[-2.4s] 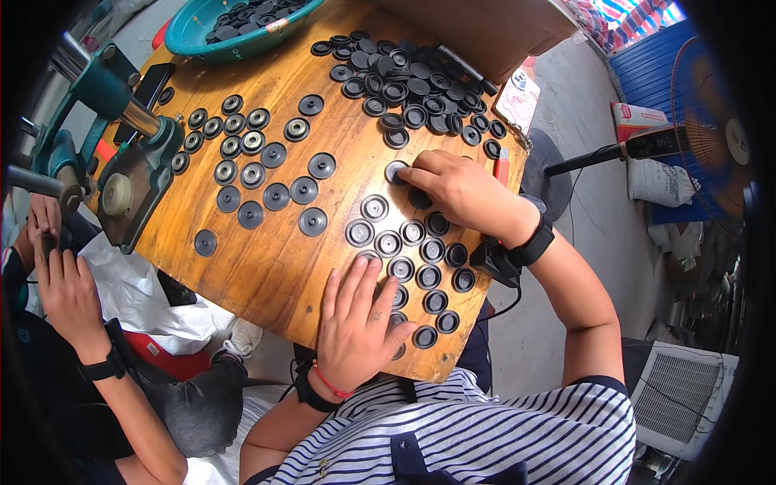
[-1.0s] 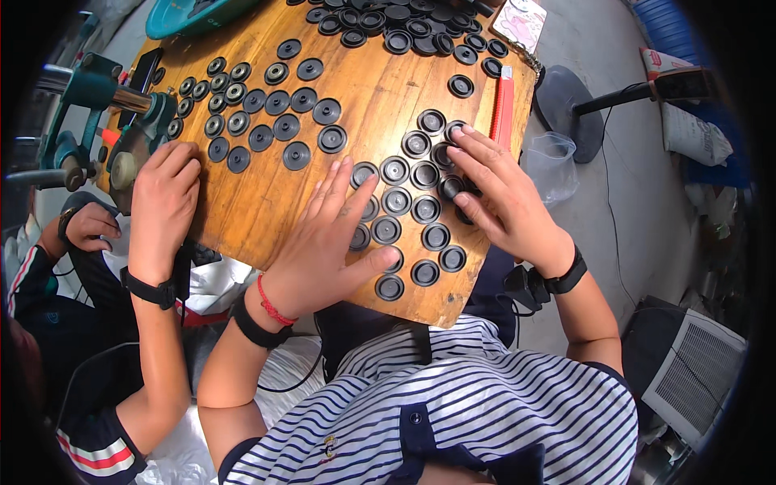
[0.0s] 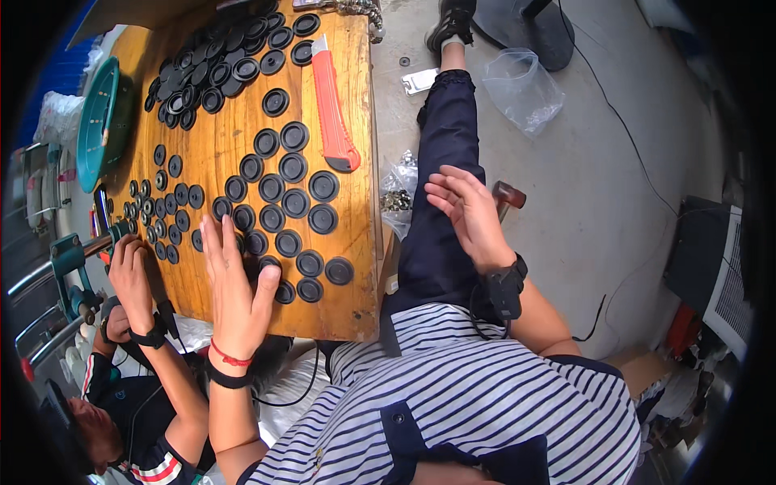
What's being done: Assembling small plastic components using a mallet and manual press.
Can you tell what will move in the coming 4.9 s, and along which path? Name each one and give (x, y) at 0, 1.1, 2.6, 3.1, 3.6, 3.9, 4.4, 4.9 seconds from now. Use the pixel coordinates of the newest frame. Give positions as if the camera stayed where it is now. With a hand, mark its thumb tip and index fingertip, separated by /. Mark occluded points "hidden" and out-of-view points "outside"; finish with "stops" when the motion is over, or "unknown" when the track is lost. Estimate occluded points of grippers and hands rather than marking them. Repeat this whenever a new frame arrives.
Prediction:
handful of metal bearings: hidden hidden (310, 295) (319, 281) (371, 306) (336, 320) (318, 317) (319, 314)
metal bearing: hidden hidden hidden hidden hidden (355, 285) (371, 281) (368, 292)
left hand: (271, 264)/(225, 218) (246, 319)/(213, 304) (287, 277)/(299, 264) (294, 265)/(314, 244) (353, 285)/(378, 266) (317, 301)/(344, 281) (295, 297)/(317, 279) (298, 297)/(324, 275)
right hand: (451, 178)/(440, 169) (401, 210)/(406, 206) (260, 214)/(244, 161) (286, 244)/(259, 205) (385, 303)/(356, 292) (376, 293)/(361, 287) (382, 291)/(380, 266) (383, 300)/(367, 283)

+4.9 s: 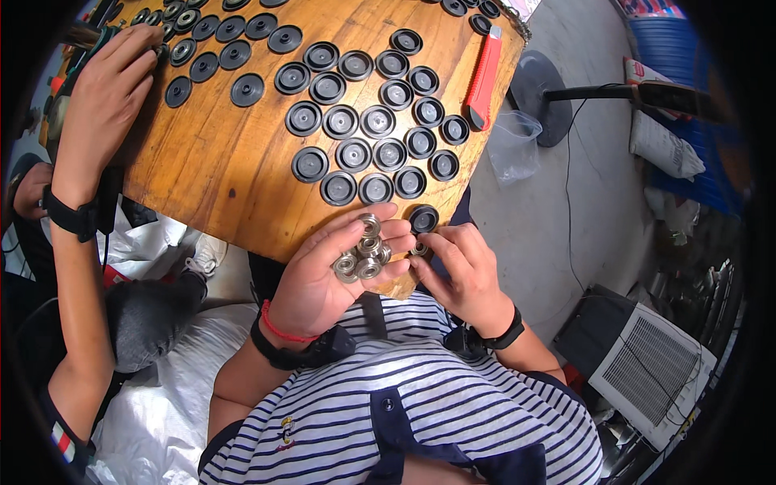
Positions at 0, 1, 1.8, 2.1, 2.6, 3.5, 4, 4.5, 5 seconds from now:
handful of metal bearings: (363, 253) (339, 250) (346, 228) (354, 235) (354, 231) (370, 268) (389, 266) (395, 263) (371, 278)
metal bearing: (420, 246) (407, 225) (402, 219) stops
metal bearing: hidden hidden (458, 177) (453, 169) (448, 168) hidden hidden (440, 185) (440, 185)
left hand: (346, 223)/(386, 210) (312, 217)/(360, 202) (318, 206)/(366, 184) (329, 210)/(375, 189) (328, 208)/(376, 185) (361, 243)/(405, 235) (383, 239)/(422, 231) (396, 249)/(419, 218) (376, 262)/(406, 236)
right hand: (416, 261)/(425, 236) (407, 243)/(410, 210) (457, 194)/(464, 165) (456, 182)/(459, 156) (447, 188)/(453, 162) (420, 201)/(419, 171) (430, 196)/(422, 170) (407, 269)/(398, 232) (409, 283)/(389, 256)

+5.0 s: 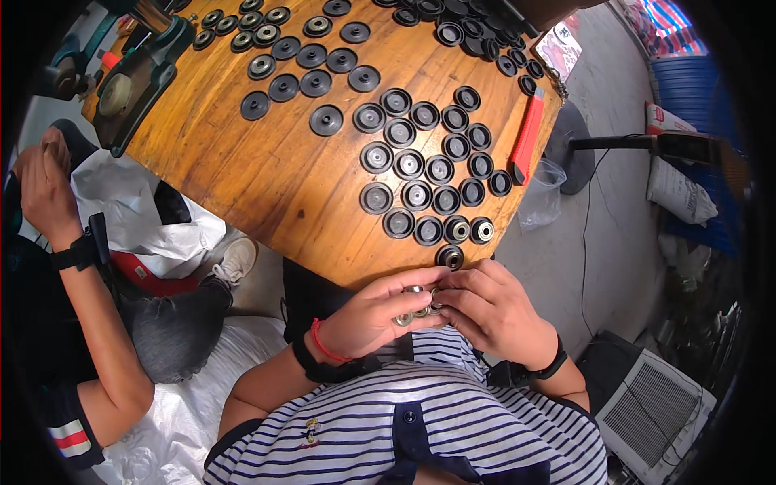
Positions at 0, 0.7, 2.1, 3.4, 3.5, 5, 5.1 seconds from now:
handful of metal bearings: (415, 308) (426, 274) (401, 264) hidden hidden (347, 247) (349, 246)
metal bearing: hidden (504, 186) (489, 203) stops
left hand: (423, 294)/(448, 274) (426, 260)/(456, 246) (396, 244)/(432, 218) unknown
right hand: (448, 315)/(436, 290) (502, 202)/(511, 181) (478, 215)/(485, 190) (471, 211)/(480, 192) (471, 210)/(480, 191) (440, 251)/(442, 226) (439, 252)/(439, 227)

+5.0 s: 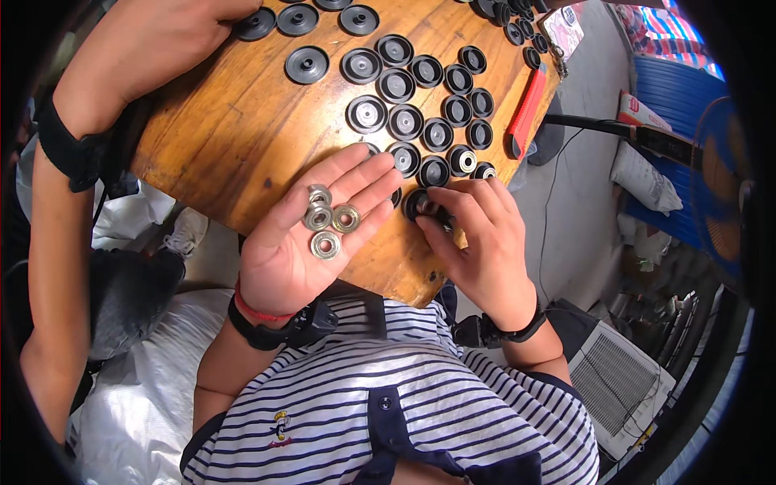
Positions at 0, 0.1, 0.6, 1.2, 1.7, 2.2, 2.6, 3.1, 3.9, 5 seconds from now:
handful of metal bearings: (326, 221) (328, 219) (332, 220) (291, 218) (297, 214) (302, 211) (342, 212) (342, 203) (342, 189) (304, 181)
metal bearing: hidden hidden hidden (410, 194) (392, 193) (388, 189) (389, 199) (390, 212) stops
metal bearing: hidden hidden hidden hidden hidden hidden (348, 242) (439, 173) stops
left hand: (296, 181)/(363, 148) (297, 179)/(365, 149) (301, 175)/(370, 146) (244, 188)/(306, 137) unknown
right hand: (429, 223)/(436, 196) (427, 224)/(432, 198) (424, 229)/(429, 199) (408, 216)/(421, 185) (393, 213)/(404, 186) (389, 211)/(399, 185) (358, 266)/(366, 225) (441, 192)/(455, 163) (413, 222)/(427, 177) (416, 180)/(424, 152)

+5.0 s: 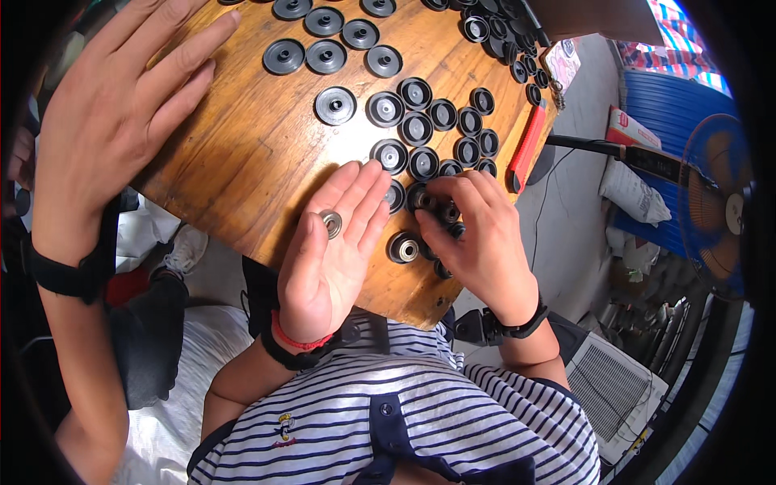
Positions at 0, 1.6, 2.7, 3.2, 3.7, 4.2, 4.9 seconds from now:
red utility knife: (526, 148) (526, 148) (475, 294) (451, 341) (475, 280) (452, 339) (454, 349)
black plastic wheel: hidden hidden (406, 300) (446, 336) (450, 347) (443, 337) (446, 345)
left hand: (308, 212)/(352, 160) (419, 275)/(407, 207) (420, 307)/(410, 285) (451, 333)/(447, 343) (454, 340)/(444, 356) (447, 335)/(441, 350) (452, 347)/(444, 359)
right hand: (428, 218)/(437, 193) (482, 191)/(491, 174) (475, 314)/(470, 297) (440, 366)/(452, 332) (457, 329)/(462, 305) (438, 370)/(455, 330) (443, 376)/(456, 336)

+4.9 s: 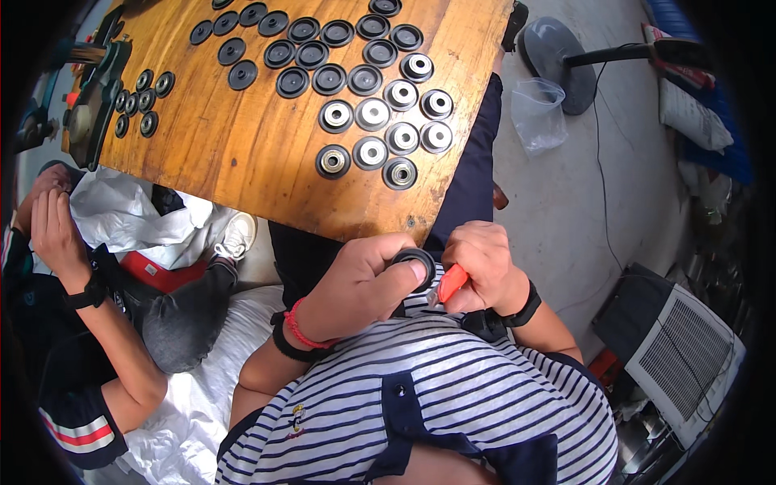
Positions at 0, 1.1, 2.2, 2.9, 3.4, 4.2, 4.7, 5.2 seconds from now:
red utility knife: (452, 283) (440, 255) (460, 214) (55, 335) (120, 320) (430, 240) (473, 234) (444, 226)
black plastic wheel: (413, 268) (410, 235) (422, 256) (52, 365) (348, 228) (392, 223) (394, 249) (385, 242)
left hand: (420, 269)/(415, 287) (409, 230)/(412, 249) (423, 261)/(420, 270) (55, 367)/(53, 350) (355, 230)/(364, 214) (393, 216)/(404, 232) (398, 251)/(391, 266) (386, 242)/(372, 236)
right hand: (432, 315)/(453, 267) (413, 285)/(454, 250) (440, 227)/(454, 209) (365, 248)/(341, 211) (364, 238)/(337, 178) (409, 268)/(421, 219) (429, 264)/(438, 218) (421, 233)/(423, 215)

